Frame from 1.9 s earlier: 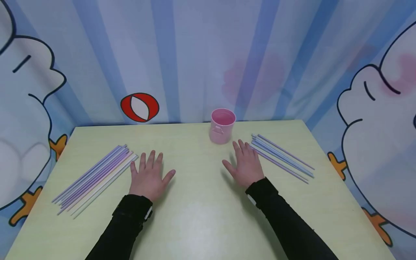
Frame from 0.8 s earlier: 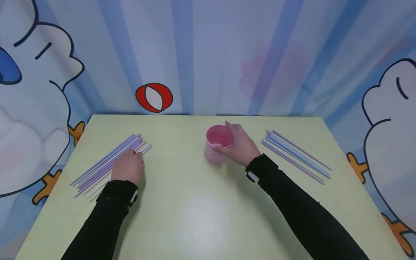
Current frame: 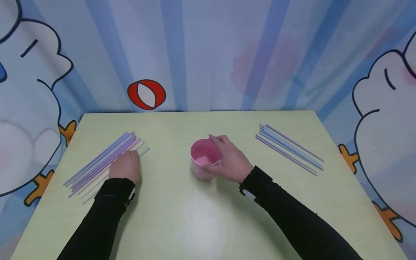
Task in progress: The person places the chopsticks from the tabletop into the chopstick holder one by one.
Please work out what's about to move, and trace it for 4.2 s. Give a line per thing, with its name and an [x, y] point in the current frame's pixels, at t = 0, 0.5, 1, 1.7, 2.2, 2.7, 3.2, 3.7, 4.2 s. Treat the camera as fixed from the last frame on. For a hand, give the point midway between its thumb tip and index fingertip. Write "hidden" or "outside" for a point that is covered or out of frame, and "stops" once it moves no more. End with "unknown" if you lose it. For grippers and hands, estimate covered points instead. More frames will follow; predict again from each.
pale green chopstick: [117, 176] [125, 170] [134, 119] [167, 126] [176, 136] [183, 142] stops
left hand: [139, 159] [146, 148] [125, 101] [159, 110] [169, 120] [177, 129] [179, 133] [149, 135] [139, 150]

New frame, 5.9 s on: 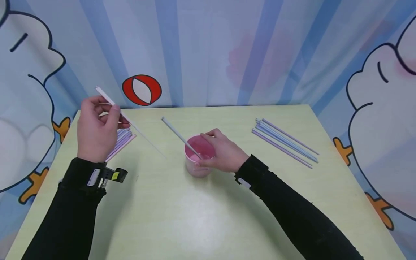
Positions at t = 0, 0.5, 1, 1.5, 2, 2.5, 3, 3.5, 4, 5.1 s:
pale cream chopstick: [131, 123] [144, 115] [163, 125] [173, 132] [178, 135] [182, 137] stops
pink chopstick: [105, 162] [105, 162] [105, 162] [105, 162] [105, 162] [105, 162] [105, 162] [105, 162] [105, 162] [113, 171]
left hand: [121, 104] [131, 99] [152, 108] [164, 118] [170, 124] [173, 127] [151, 132] [132, 145] [130, 148] [138, 148]

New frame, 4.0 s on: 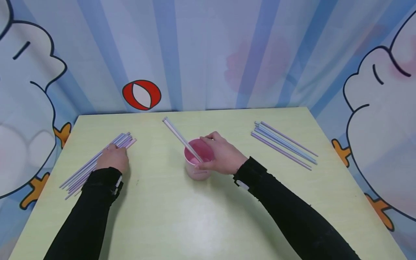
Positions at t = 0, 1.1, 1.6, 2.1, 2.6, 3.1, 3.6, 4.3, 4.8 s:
pink chopstick: [105, 168] [113, 174] [128, 141] [133, 116] [153, 120] [168, 130] [175, 135] [179, 140] [181, 141]
left hand: [130, 152] [138, 152] [131, 121] [124, 99] [143, 104] [157, 113] [165, 122] [172, 131] [168, 134]

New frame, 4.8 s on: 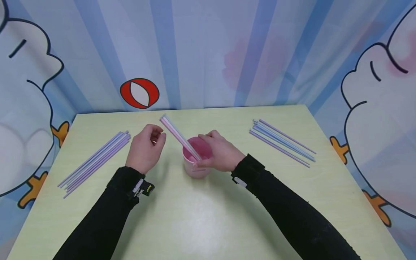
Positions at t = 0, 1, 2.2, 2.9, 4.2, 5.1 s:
purple chopstick: [97, 168] [97, 168] [104, 174] [119, 152] [146, 117] [171, 132]
left hand: [166, 133] [129, 150] [135, 152] [137, 133] [135, 99] [160, 120]

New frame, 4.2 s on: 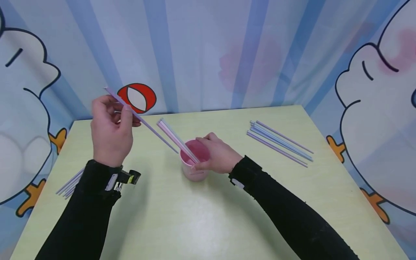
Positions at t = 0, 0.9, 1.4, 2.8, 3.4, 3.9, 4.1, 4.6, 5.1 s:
purple chopstick: [142, 121] [168, 136] [172, 141] [176, 144] stops
purple chopstick: [97, 170] [97, 170] [97, 170] [97, 170] [97, 170] [97, 170] [98, 174] [103, 180] [113, 174]
left hand: [132, 104] [156, 124] [165, 132] [141, 144] [127, 156] [125, 157] [125, 157] [129, 160] [132, 152]

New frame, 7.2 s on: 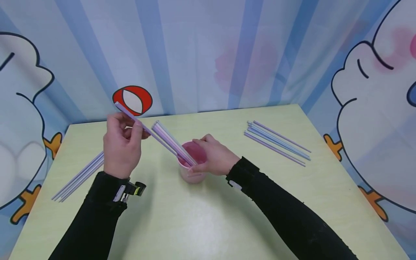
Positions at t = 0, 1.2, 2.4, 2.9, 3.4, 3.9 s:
purple chopstick: [151, 133] [169, 147] stops
purple chopstick: [92, 172] [92, 172] [92, 172] [92, 172] [94, 175] [100, 178]
left hand: [142, 119] [163, 140] [125, 151] [121, 156] [121, 157] [128, 160]

